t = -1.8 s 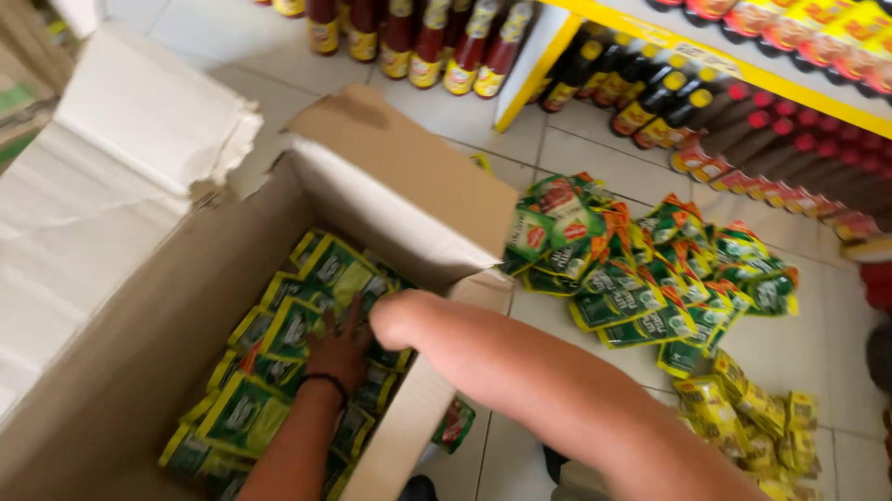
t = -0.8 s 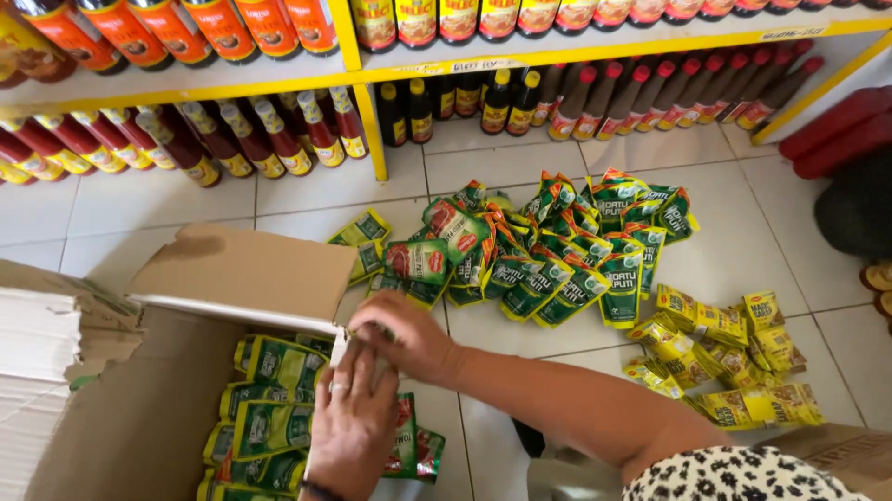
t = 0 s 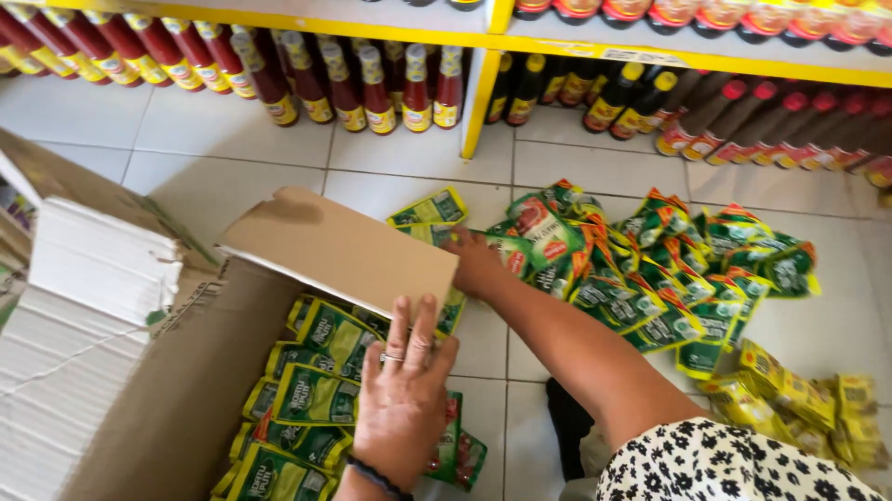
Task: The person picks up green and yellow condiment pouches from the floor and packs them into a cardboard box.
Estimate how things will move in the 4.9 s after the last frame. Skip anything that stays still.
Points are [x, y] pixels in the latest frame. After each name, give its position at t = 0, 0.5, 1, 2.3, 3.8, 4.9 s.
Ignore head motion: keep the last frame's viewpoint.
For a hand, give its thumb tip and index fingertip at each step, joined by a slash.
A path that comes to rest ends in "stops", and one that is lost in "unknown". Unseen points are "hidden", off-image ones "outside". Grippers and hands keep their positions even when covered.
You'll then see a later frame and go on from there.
green and yellow Datu Puti pouch: hidden hidden hidden [484, 360] [497, 375] outside
green and yellow Datu Puti pouch: hidden hidden hidden [446, 322] [497, 288] [261, 380]
left hand: [433, 385]/[446, 341] [417, 384]/[429, 328] [422, 396]/[435, 324] [457, 346]/[454, 336] [470, 371]/[475, 364] [216, 466]/[205, 426]
right hand: [443, 272]/[446, 247] [435, 259]/[433, 205] [466, 338]/[458, 306] [485, 368]/[474, 357] [515, 296]/[487, 277] [329, 345]/[305, 303]

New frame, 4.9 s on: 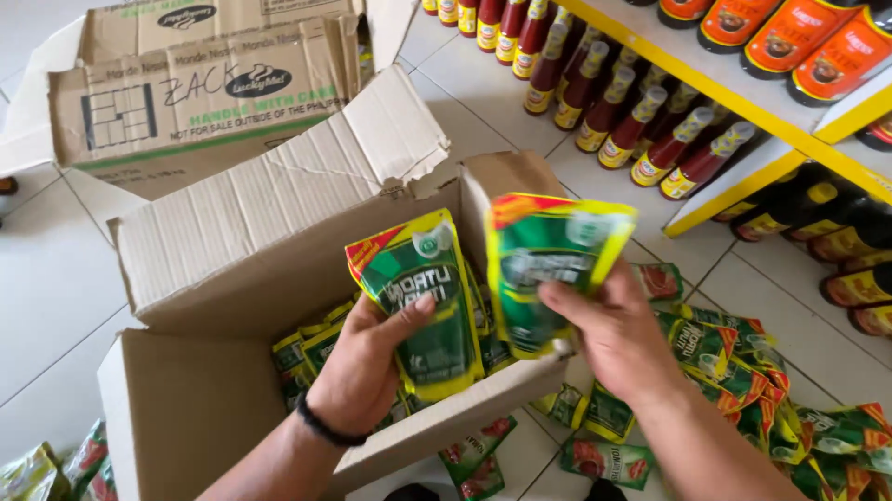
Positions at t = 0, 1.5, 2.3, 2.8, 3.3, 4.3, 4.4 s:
green and yellow Datu Puti pouch: [421, 306] [429, 291] [413, 272] [432, 283] [441, 264] hidden hidden
green and yellow Datu Puti pouch: [549, 271] [447, 295] [449, 270] [467, 263] [467, 263] hidden hidden
left hand: [431, 306]/[435, 276] [436, 308]/[441, 297] [468, 321]/[482, 305] [437, 334]/[425, 293] [464, 352]/[481, 318] unknown
right hand: [549, 291]/[552, 249] [466, 284]/[473, 246] [466, 287]/[473, 254] [470, 284]/[475, 254] [467, 284]/[474, 253] [554, 328]/[566, 285] [613, 360]/[634, 325]

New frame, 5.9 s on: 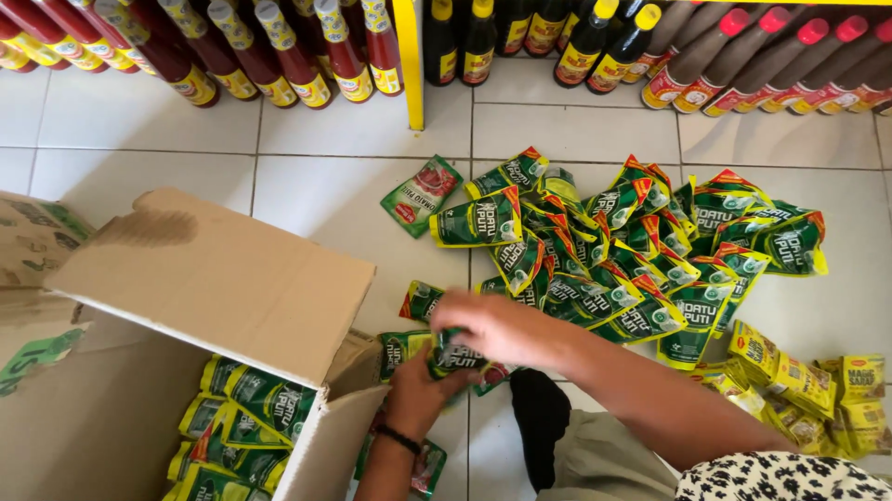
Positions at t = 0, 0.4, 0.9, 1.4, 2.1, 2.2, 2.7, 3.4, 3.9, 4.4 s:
green and yellow Datu Puti pouch: [457, 354] [417, 398] [407, 399] [417, 408] outside outside [194, 465] [220, 450] [230, 430] [218, 460]
green and yellow Datu Puti pouch: [425, 302] [424, 308] [447, 315] [486, 363] outside outside [205, 391] [238, 400] stops
left hand: [475, 377]/[449, 339] [432, 404]/[425, 386] [430, 406]/[404, 376] [464, 396]/[444, 355] outside outside [256, 389]/[264, 383] [257, 407]/[209, 429] [256, 402]/[233, 418] [287, 415]/[284, 423]
right hand: [455, 344]/[441, 329] [446, 328]/[444, 278] [458, 334]/[454, 297] [499, 376]/[481, 349] [242, 454]/[212, 383] [127, 489]/[96, 384] [216, 471]/[200, 423] [206, 469]/[194, 432] [226, 460]/[219, 426] [228, 463]/[228, 431]

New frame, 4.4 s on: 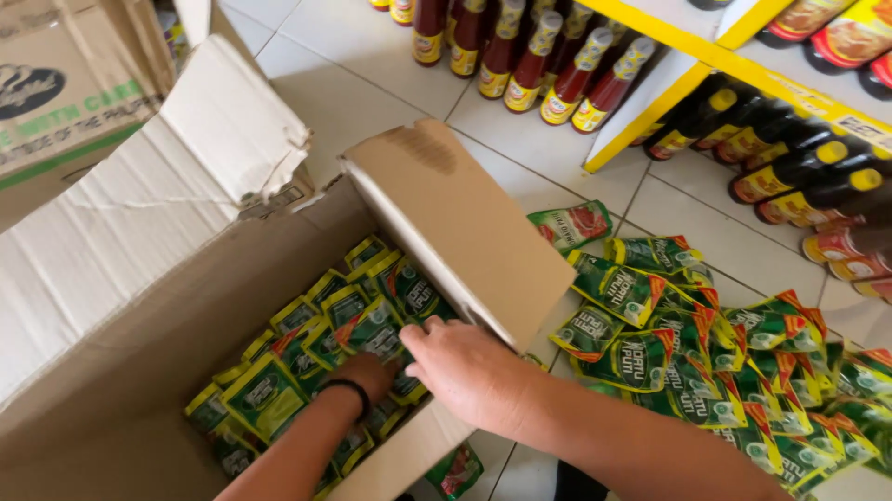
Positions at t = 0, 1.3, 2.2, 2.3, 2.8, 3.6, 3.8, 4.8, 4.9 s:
green and yellow Datu Puti pouch: hidden [712, 333] [600, 362] [588, 368] [560, 383] [564, 422] [543, 414] outside outside
green and yellow Datu Puti pouch: [709, 290] [709, 290] [709, 290] [709, 290] [617, 297] [602, 318] [623, 331] [488, 372] [383, 427]
left hand: [396, 355]/[383, 360] [495, 441]/[501, 413] [591, 397]/[550, 332] [565, 386]/[537, 337] [529, 373]/[507, 350] [541, 413]/[534, 389] [524, 407]/[511, 385] outside/[369, 381] [339, 462]/[333, 362]
right hand: [410, 374]/[419, 346] [580, 401]/[603, 381] [565, 364]/[575, 364] [560, 365]/[558, 367] [625, 314]/[631, 295] [584, 337]/[559, 321] [602, 340]/[589, 322] [511, 341]/[496, 320] [408, 353]/[395, 341]

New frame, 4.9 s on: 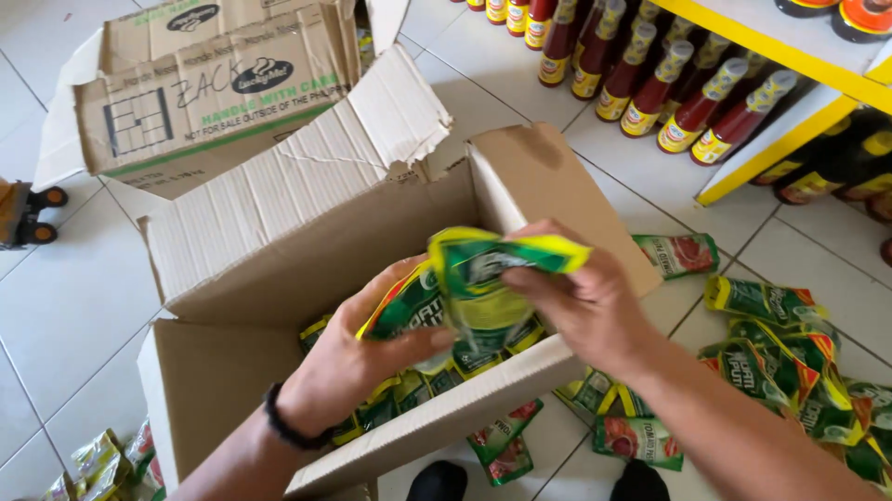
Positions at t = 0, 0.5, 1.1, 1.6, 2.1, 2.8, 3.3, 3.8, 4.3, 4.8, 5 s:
green and yellow Datu Puti pouch: [408, 309] [407, 330] [405, 311] [406, 319] hidden hidden hidden hidden [405, 337] stops
green and yellow Datu Puti pouch: [495, 289] [407, 313] [375, 344] [369, 322] hidden hidden hidden hidden [361, 351] stops
green and yellow Datu Puti pouch: outside outside outside outside outside [764, 389] [659, 361] [649, 419] [614, 413] [599, 386] [618, 385]
green and yellow Datu Puti pouch: hidden hidden hidden hidden hidden hidden hidden [636, 403] [636, 403] [641, 405] [664, 395]
left hand: [442, 345]/[449, 276] [401, 328]/[408, 313] [388, 404]/[411, 342] [406, 393]/[431, 341] [434, 309]/[427, 303] [667, 388]/[668, 375] [596, 354]/[595, 344] [591, 412]/[587, 393] [584, 408]/[585, 391] [564, 380]/[548, 363] [575, 379]/[561, 361]
right hand: [507, 280]/[500, 267] [449, 327]/[452, 301] [447, 328]/[454, 307] [452, 335]/[466, 320] [476, 302]/[480, 256] [770, 390]/[783, 382] [715, 371]/[732, 346] [741, 420]/[736, 414] [686, 406]/[691, 392] [706, 410]/[720, 411] [708, 433]/[702, 417]

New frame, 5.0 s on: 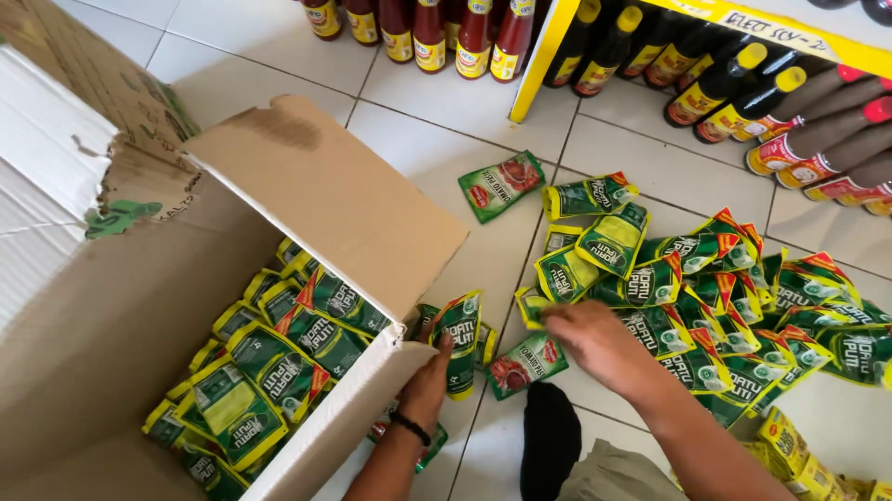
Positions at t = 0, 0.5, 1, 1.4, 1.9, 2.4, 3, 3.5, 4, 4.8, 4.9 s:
green and yellow Datu Puti pouch: [459, 342] [496, 383] [380, 500] outside [230, 376] [259, 470] [231, 464] [188, 438] [171, 440] hidden hidden
green and yellow Datu Puti pouch: [537, 309] [545, 372] [490, 442] [93, 396] [251, 356] [268, 474] [184, 446] [160, 451] [153, 477] hidden hidden
left hand: [447, 336]/[435, 321] [520, 381]/[507, 329] [453, 488]/[453, 424] [60, 427]/[25, 375] [244, 351]/[247, 318] [266, 443]/[291, 416] [259, 471]/[264, 448] [264, 446]/[268, 414] [299, 399]/[296, 391] [607, 339]/[599, 332] [580, 325]/[575, 320]
right hand: [565, 337]/[556, 325] [528, 328]/[526, 323] [464, 400]/[460, 380] [101, 411]/[27, 338] [261, 368]/[253, 343] [268, 362]/[271, 353] [262, 366]/[268, 357] [260, 361]/[271, 355] [293, 370]/[305, 367] [549, 355]/[548, 338] [574, 350]/[573, 340]

